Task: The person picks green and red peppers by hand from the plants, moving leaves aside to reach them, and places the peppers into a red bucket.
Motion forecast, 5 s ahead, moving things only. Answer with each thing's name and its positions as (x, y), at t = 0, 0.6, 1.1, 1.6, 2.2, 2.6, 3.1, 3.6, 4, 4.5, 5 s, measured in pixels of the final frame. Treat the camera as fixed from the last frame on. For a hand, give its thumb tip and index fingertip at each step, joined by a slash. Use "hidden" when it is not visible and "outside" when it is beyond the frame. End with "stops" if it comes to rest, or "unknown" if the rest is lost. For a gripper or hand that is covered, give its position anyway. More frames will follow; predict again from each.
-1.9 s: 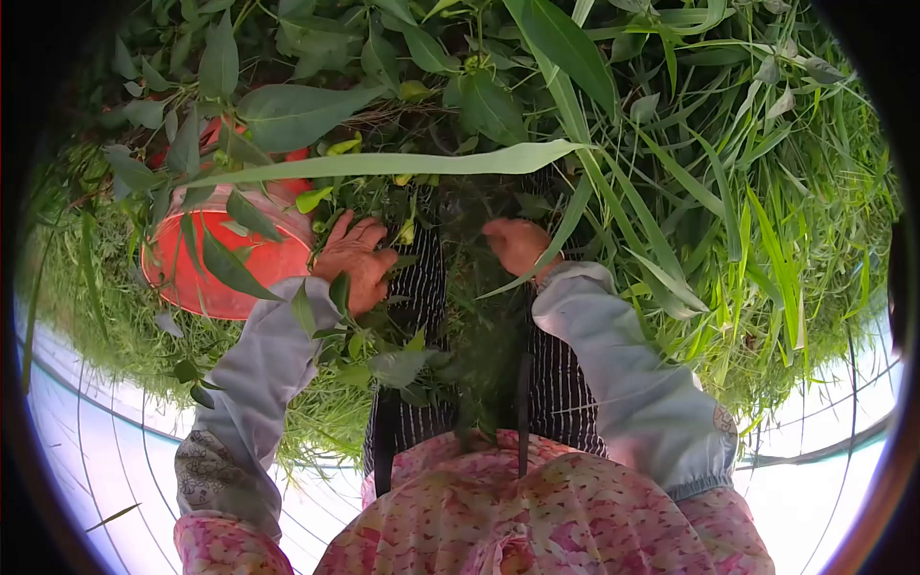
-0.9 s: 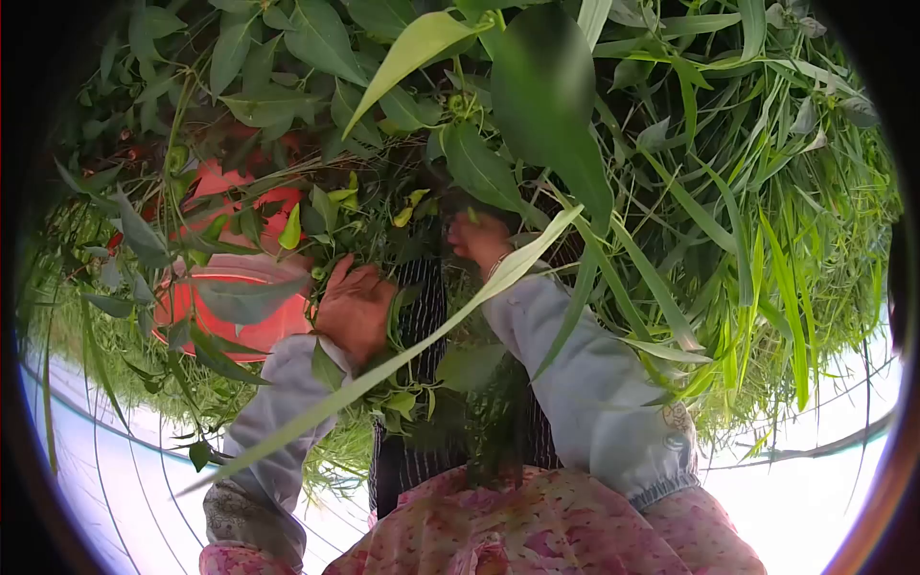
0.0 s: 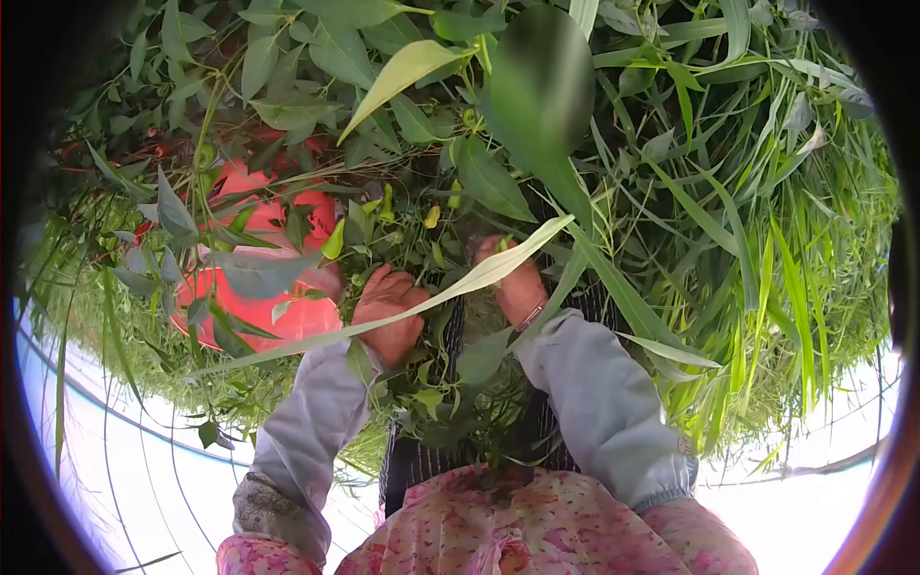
handful of small green peppers: (505, 244) (404, 265) (431, 261) (460, 257) (678, 128) (660, 131) (620, 143) (424, 256) (460, 271) (464, 276) (481, 258)
handful of green peppers: hidden hidden hidden hidden hidden (436, 133) (380, 217) (398, 347) hidden hidden hidden
leafy pepper plant: (438, 345) (467, 360) (465, 336) (478, 314) (519, 321) (569, 271) (569, 271) (464, 304) (471, 321) (470, 320) (479, 307)
left hand: (415, 316)/(422, 301) (485, 311)/(484, 276) (424, 204)/(412, 185) (450, 216)/(445, 207) (473, 234)/(459, 227) (476, 106)/(453, 92) (367, 173)/(380, 180) (416, 322)/(421, 303) (282, 306)/(264, 282) (352, 161)/(352, 161) (347, 111)/(353, 106)
right hand: (483, 254)/(485, 247) (422, 269)/(401, 248) (458, 286)/(438, 265) (482, 275)/(461, 244) (660, 139)/(655, 112) (640, 143)/(636, 118) (604, 159)/(597, 126) (436, 276)/(426, 259) (486, 282)/(465, 259) (496, 288)/(470, 260) (494, 277)/(478, 249)

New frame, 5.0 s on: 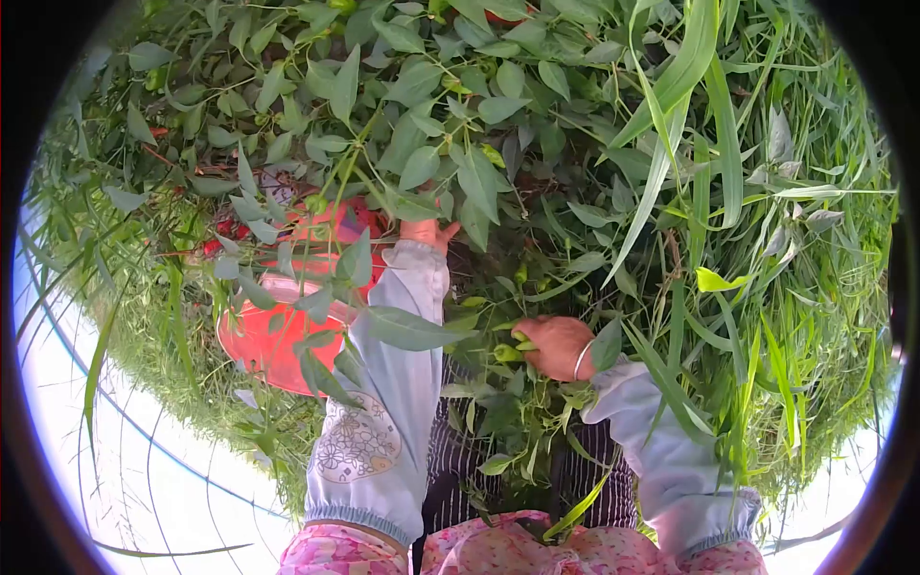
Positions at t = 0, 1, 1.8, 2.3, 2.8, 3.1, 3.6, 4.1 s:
leafy pepper plant: (517, 381) (517, 361) (554, 382) (543, 388) (541, 378) (542, 381) (531, 373) (520, 369)
left hand: (424, 192)/(427, 188) (505, 251)/(494, 233) (462, 289)/(455, 269) (503, 300)/(494, 268) (499, 333)/(494, 320) (507, 362)/(526, 322) (435, 241)/(432, 234) (457, 240)/(452, 240)
right hand: (533, 358)/(522, 333) (435, 255)/(430, 223) (553, 285)/(543, 267) (533, 298)/(531, 290) (530, 314)/(531, 307) (526, 320)/(526, 306) (547, 327)/(542, 310) (521, 331)/(523, 321)

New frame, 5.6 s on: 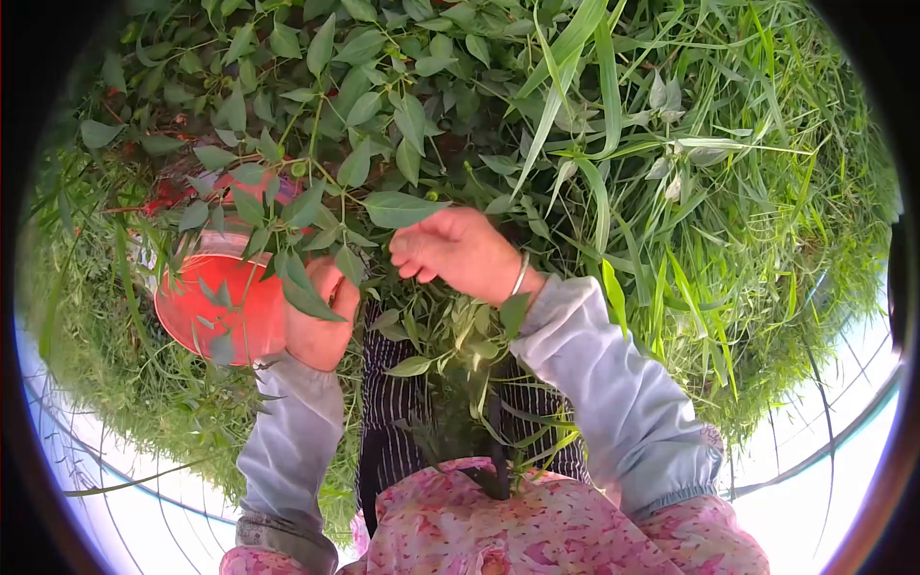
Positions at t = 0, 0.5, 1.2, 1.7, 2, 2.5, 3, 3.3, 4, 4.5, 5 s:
handful of green peppers: hidden hidden hidden hidden hidden hidden hidden hidden hidden (546, 419) (550, 317)
leafy pepper plant: (457, 331) (457, 331) (457, 331) (479, 303) (452, 300) (446, 331) (439, 330) (443, 329) (461, 325) (473, 343) (475, 324)
left hand: (348, 278)/(353, 264) (441, 285)/(449, 261) (494, 164)/(474, 134) (500, 240)/(471, 202) (431, 266)/(440, 247) (402, 296)/(439, 276) (424, 284)/(440, 266) (435, 277)/(443, 268) (430, 283)/(442, 267) (438, 290)/(453, 267) (430, 299)/(447, 277)
right hand: (401, 248)/(394, 244) (537, 225)/(534, 195) (621, 125)/(607, 118) (636, 136)/(615, 126) (626, 152)/(619, 143) (571, 226)/(566, 224) (479, 351)/(474, 330) (468, 372)/(474, 360) (511, 345)/(513, 329) (530, 443)/(527, 440) (525, 202)/(521, 196)

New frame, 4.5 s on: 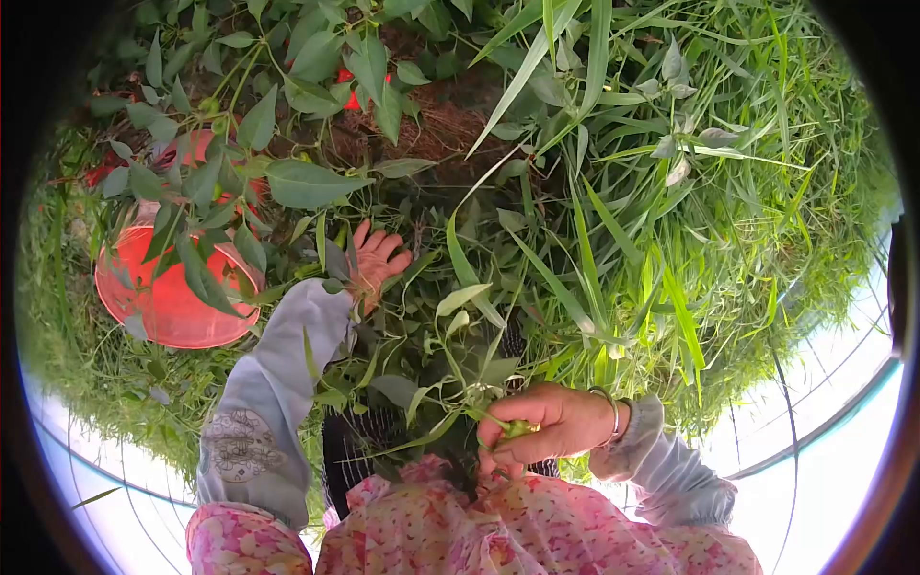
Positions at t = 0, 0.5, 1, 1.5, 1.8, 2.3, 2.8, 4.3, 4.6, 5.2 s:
handful of green peppers: (516, 430) (521, 308) (520, 240) (519, 201) (521, 194) (500, 214) (475, 239) (433, 306) (426, 281) (379, 257)
long red pepper: (354, 92) (354, 92) (354, 92) (354, 92) (354, 92) (354, 92) (354, 92) (379, 42) (343, 56) (342, 118)
leafy pepper plant: (431, 331) (435, 303) (434, 307) (443, 291) (456, 286) (458, 272) (438, 278) (407, 242) (390, 249) (394, 245)
left hand: (395, 270)/(413, 245) (386, 279)/(406, 256) (407, 283)/(411, 254) (408, 264)/(416, 238) (417, 262)/(439, 216) (453, 231)/(467, 194) (451, 234)/(444, 223) (343, 55)/(357, 35) (312, 64)/(325, 47) (322, 169)/(323, 138)
right hand: (499, 458)/(494, 453) (496, 179)/(493, 172) (501, 175)/(505, 171) (507, 213)/(517, 208) (505, 201)/(497, 193) (480, 239)/(466, 228) (471, 246)/(472, 225) (416, 312)/(423, 265) (404, 290)/(412, 248) (379, 101)/(383, 99)

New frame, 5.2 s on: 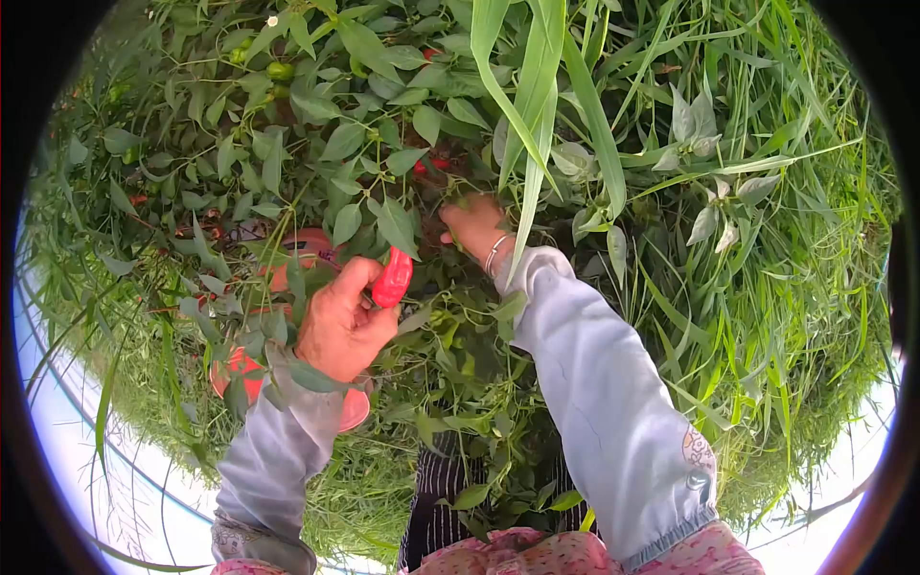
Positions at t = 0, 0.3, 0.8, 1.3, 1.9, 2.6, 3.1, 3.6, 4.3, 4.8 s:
handful of green peppers: (465, 367) (451, 357) (433, 343) hidden hidden hidden hidden hidden (361, 368) hidden
long red pepper: (392, 277) (381, 339) (350, 439) (306, 386) (390, 366) (390, 302) (390, 305) (306, 412) hidden hidden
red pepper: (436, 164) (436, 164) (372, 273) (431, 318) (425, 387) (409, 307) (412, 307) (311, 419) hidden hidden
leafy pepper plant: (467, 367) (460, 366) (456, 390) (473, 401) (483, 397) (478, 390) (474, 387) (469, 388) (468, 431) (435, 417)
left hand: (395, 309)/(389, 282) (403, 383)/(398, 362) (425, 443)/(410, 422) (354, 375)/(365, 367) (425, 362)/(421, 340) (417, 308)/(415, 306) (420, 310)/(416, 306) (328, 412)/(306, 391) (513, 413)/(495, 374) (464, 409)/(456, 381)
right hand: (442, 216)/(448, 210) (403, 250)/(405, 244) (434, 359)/(423, 339) (500, 370)/(488, 364) (504, 364)/(494, 361) (499, 359)/(481, 346) (503, 363)/(494, 357) (492, 358)/(483, 355) (352, 380)/(337, 351) (277, 402)/(255, 379)

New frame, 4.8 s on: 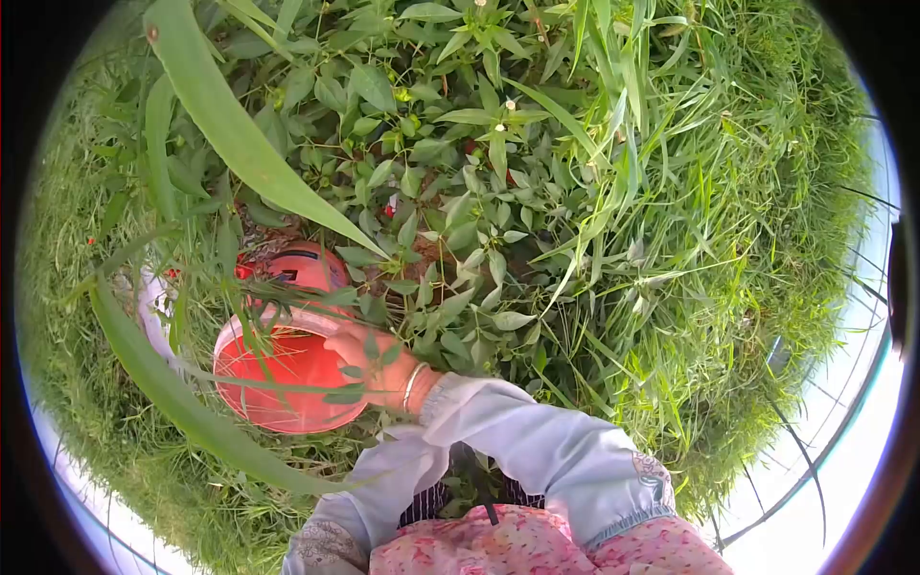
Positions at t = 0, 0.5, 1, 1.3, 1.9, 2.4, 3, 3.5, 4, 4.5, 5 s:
curved red pepper: (390, 210) (390, 210) (390, 210) (390, 210) (394, 224) (399, 240) (442, 198) (475, 189) (478, 184) (465, 201) (453, 218)
pointed red pepper: hidden hidden hidden hidden hidden hidden (431, 234) (445, 232) (462, 228) (461, 225) (475, 244)
leafy pepper plant: (484, 381) (489, 348) (490, 298) (484, 283) (461, 265) stops
left hand: (463, 403)/(459, 381) (434, 358)/(442, 337) (430, 258)/(435, 243) (404, 240)/(400, 240) (362, 224)/(355, 218) (402, 209)/(399, 199) (420, 242)/(421, 188) (390, 319)/(392, 298) (435, 275)/(431, 261) (364, 267)/(357, 245) (438, 226)/(438, 203)
right hand: (348, 374)/(329, 351) (511, 258)/(500, 235) (486, 288)/(464, 258) (473, 304)/(462, 289) (451, 294)/(442, 289) (439, 250)/(428, 235) (445, 204)/(425, 195) (479, 195)/(450, 180) (483, 194)/(455, 180) (504, 194)/(478, 174) (481, 208)/(451, 205)

